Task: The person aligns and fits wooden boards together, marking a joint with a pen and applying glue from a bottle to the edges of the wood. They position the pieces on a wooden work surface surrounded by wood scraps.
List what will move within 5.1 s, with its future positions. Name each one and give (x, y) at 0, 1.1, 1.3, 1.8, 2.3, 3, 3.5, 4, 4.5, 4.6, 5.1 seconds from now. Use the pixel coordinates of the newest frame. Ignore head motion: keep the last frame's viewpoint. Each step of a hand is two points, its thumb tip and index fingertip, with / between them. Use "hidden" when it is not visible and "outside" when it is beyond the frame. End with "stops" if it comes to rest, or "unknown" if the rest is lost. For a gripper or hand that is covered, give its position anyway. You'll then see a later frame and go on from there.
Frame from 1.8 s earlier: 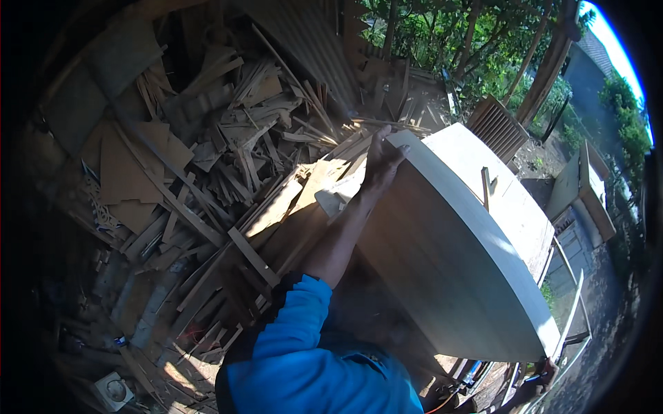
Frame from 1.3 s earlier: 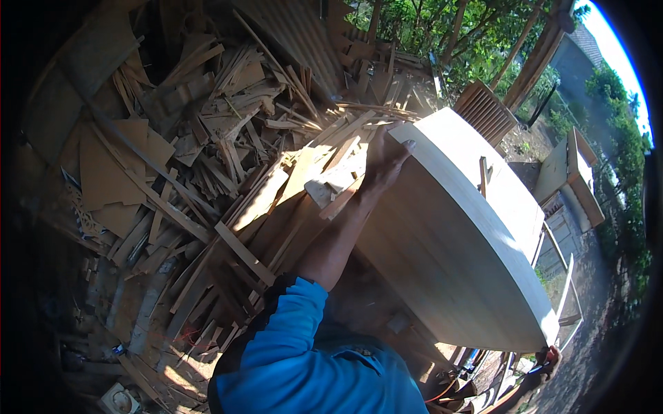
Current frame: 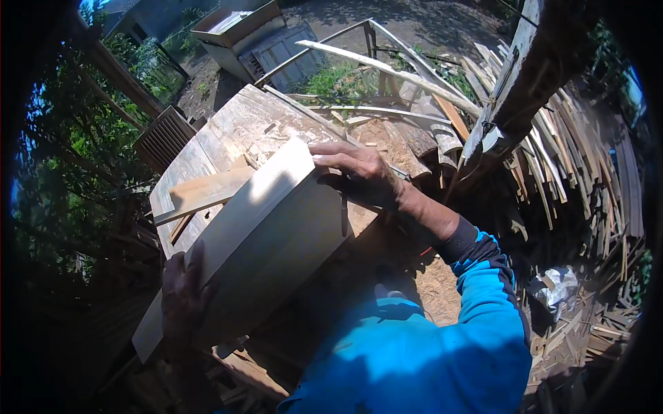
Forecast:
wide wooden panel with end piece: (275, 264) (277, 234) (271, 231) (274, 231) (281, 233) (251, 284) (250, 284) (257, 286) (230, 281) (222, 292) (204, 319)
shorter pale wooden plank: (233, 233) (235, 198) (235, 203) (247, 205) (242, 201) (206, 248) (199, 254) (211, 247) (204, 262) (205, 266) (172, 286)
black pen: hidden (317, 173) (317, 177) (329, 173) (326, 178) (368, 134) (365, 119) (383, 112) (335, 130) (343, 102) (119, 249)
left hand: (217, 285)/(200, 242) (198, 288)/(179, 245) (201, 291)/(181, 245) (206, 292)/(186, 245) (201, 283)/(183, 239) (197, 293)/(168, 262) (198, 294)/(168, 265) (206, 293)/(176, 278) (218, 291)/(180, 284) (215, 290)/(179, 283) (206, 275)/(180, 264)
right hand: (325, 181)/(318, 158) (298, 191)/(288, 118) (297, 193)/(285, 127) (306, 183)/(293, 153) (295, 176)/(292, 166) (340, 131)/(328, 130) (346, 125)/(335, 123) (353, 125)/(349, 116) (331, 118)/(302, 114) (339, 82)/(313, 86) (122, 236)/(117, 244)

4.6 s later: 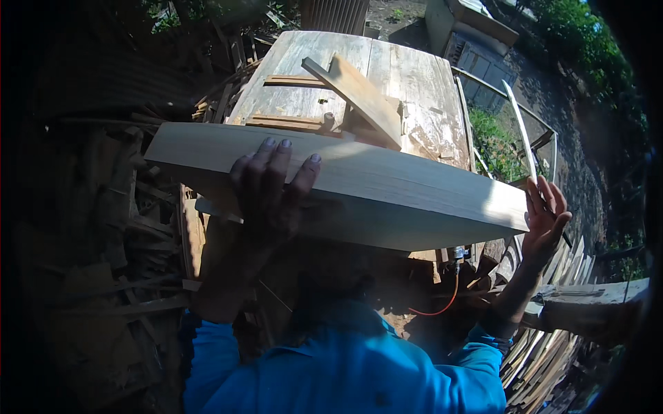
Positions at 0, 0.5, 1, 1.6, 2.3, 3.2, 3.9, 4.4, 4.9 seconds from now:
wide wooden panel with end piece: (347, 219) (265, 198) (296, 190) (302, 193) (299, 190) (299, 194) (299, 190) (299, 187) (293, 184)
shorter pale wooden plank: (347, 171) (280, 139) (324, 109) (340, 106) (336, 104) (328, 105) (336, 105) (343, 105) (336, 111)
black pen: (554, 219) (325, 51) (149, 165) (197, 141) (181, 144) (185, 146) (183, 143) (175, 141) (141, 155)
left hand: (334, 204)/(312, 158) (358, 191)/(347, 149) (383, 176)/(372, 148) (384, 162)/(377, 146) (381, 167)/(373, 150) (369, 157)/(371, 142) (378, 160)/(377, 146) (383, 162)/(374, 147) (396, 185)/(381, 146)
right hand: (571, 215)/(550, 181) (389, 61)/(363, 53) (159, 166)/(158, 154) (207, 124)/(203, 122) (192, 131)/(188, 128) (196, 134)/(191, 130) (195, 133)/(192, 128) (189, 133)/(188, 126) (161, 155)/(163, 146)

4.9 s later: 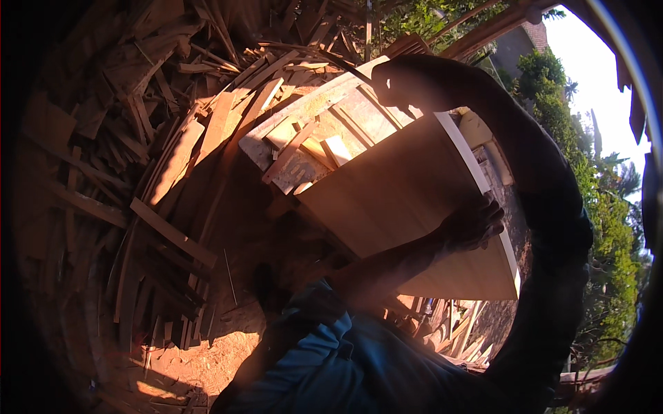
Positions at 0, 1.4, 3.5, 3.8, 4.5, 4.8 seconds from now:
wide wooden panel with end piece: (404, 202) (352, 272) (548, 249) (521, 242) (504, 229) (514, 236)
shorter pale wooden plank: (482, 186) (464, 189) hidden hidden hidden hidden
longer pale wooden plank: (337, 151) (337, 151) hidden hidden (582, 249) (590, 255)
black pen: (352, 70) (472, 247) hidden hidden (567, 277) (575, 283)
left hand: (490, 245)/(496, 222) (314, 52)/(315, 54) (584, 217)/(576, 192) (552, 239)/(547, 214) (539, 260)/(533, 240) (539, 270)/(534, 254)
right hand: (395, 105)/(400, 101) (467, 238)/(468, 224) unknown

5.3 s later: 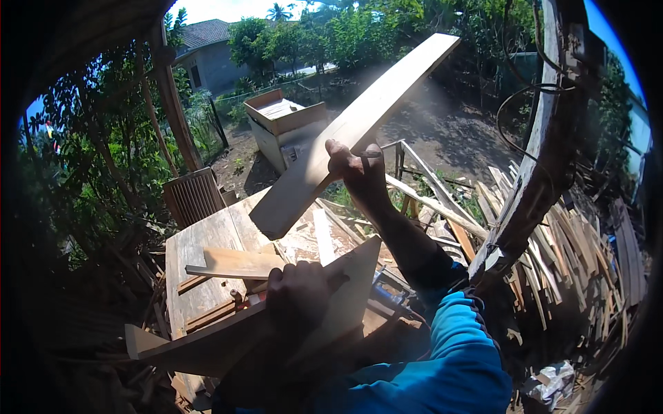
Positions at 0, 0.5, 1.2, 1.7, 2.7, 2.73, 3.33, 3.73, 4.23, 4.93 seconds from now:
wide wooden panel with end piece: (275, 326) (285, 334) (320, 304) (309, 318) (312, 295) (312, 293) (299, 286) (299, 279) (263, 301) (251, 316)
longer pale wooden plank: (352, 129) (381, 160) (358, 209) (310, 254) (288, 238) (289, 237) (246, 222) (238, 225) (255, 243) (219, 267)
black pen: (368, 155) (397, 181) (431, 202) (436, 211) (407, 202) (404, 201) (380, 222) (359, 240) (353, 237) (339, 214)
left hand: (344, 276)/(319, 281) (340, 279)/(313, 275) (247, 306)/(225, 241) (190, 371)/(160, 316) (154, 361)/(134, 327) (151, 358)/(135, 326) (123, 316)/(118, 294) (120, 319)/(116, 297) (130, 324)/(124, 301) (144, 318)/(133, 293)
right hand: (339, 147)/(341, 158) (357, 165)/(357, 181) (390, 182)/(383, 177) (407, 188)/(390, 178) (372, 197)/(370, 185) (371, 196)/(368, 183) (346, 187)/(345, 174) (343, 209)/(355, 188) (331, 218)/(329, 209) (331, 227)/(292, 204)

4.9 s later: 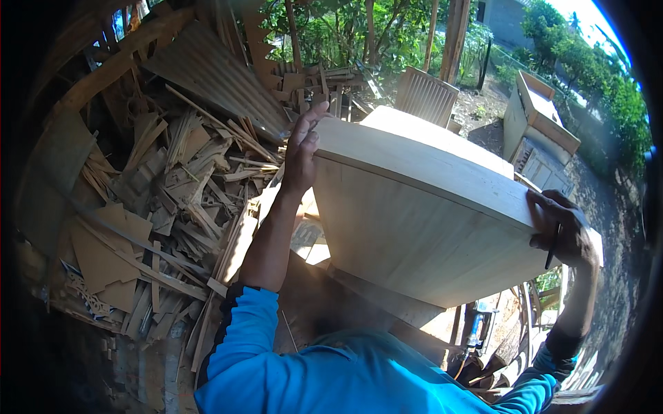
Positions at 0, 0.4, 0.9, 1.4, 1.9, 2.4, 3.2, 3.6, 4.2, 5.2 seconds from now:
wide wooden panel with end piece: (414, 233) (409, 231) (410, 231) (391, 233) (357, 235) (367, 239) (371, 235) (380, 232) (385, 229) (372, 222)
longer pale wooden plank: (456, 174) (444, 172) (441, 168) (422, 164) (388, 172) (407, 159) (403, 172) (411, 157) (407, 161) (406, 150)
black pen: (553, 244) (550, 253) (560, 253) (510, 258) (416, 254) (411, 253) (402, 246) (408, 241) (415, 234) (420, 223)
left hand: (314, 134)/(322, 107) (319, 152)/(329, 120) (330, 158)/(331, 134) (326, 165)/(326, 140) (348, 178)/(341, 155) (370, 177)/(361, 145) (365, 188)/(358, 148) (371, 191)/(362, 148) (381, 188)/(372, 136) (371, 169)/(364, 133)
right hand: (538, 245)/(535, 193) (542, 245)/(536, 201) (547, 239)/(539, 206) (502, 223)/(482, 196) (417, 219)/(398, 173) (419, 205)/(401, 166) (415, 203)/(398, 168) (434, 189)/(404, 154) (429, 204)/(392, 160) (427, 193)/(393, 150)

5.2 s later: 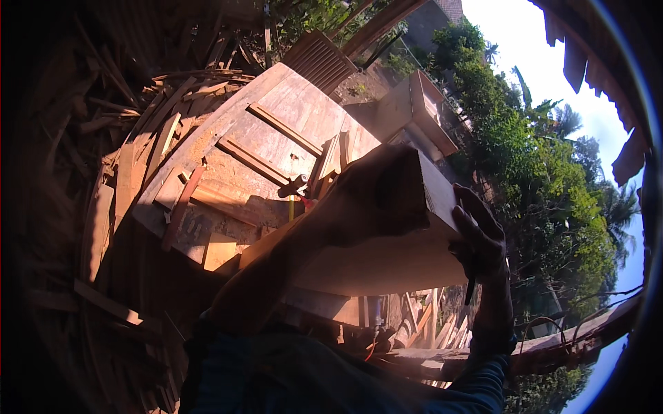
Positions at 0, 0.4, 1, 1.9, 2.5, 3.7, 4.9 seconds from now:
wide wooden panel with end piece: (368, 261) (390, 261) (320, 208) (257, 177) (211, 155) (229, 229) (224, 229)
longer pale wooden plank: (443, 202) (472, 204) (478, 335) (397, 307) (370, 304) (334, 244) (370, 266)
black pen: (470, 289) (488, 290) (504, 340) hidden hidden hidden hidden
left hand: (413, 219)/(407, 165) (360, 243)/(363, 177) (306, 210)/(296, 166) unknown
right hand: (446, 245)/(452, 210) (466, 247)/(484, 213) (507, 326)/(500, 308) (449, 312)/(445, 293) (429, 318)/(424, 300) (412, 270)/(404, 255) (447, 278)/(439, 261)

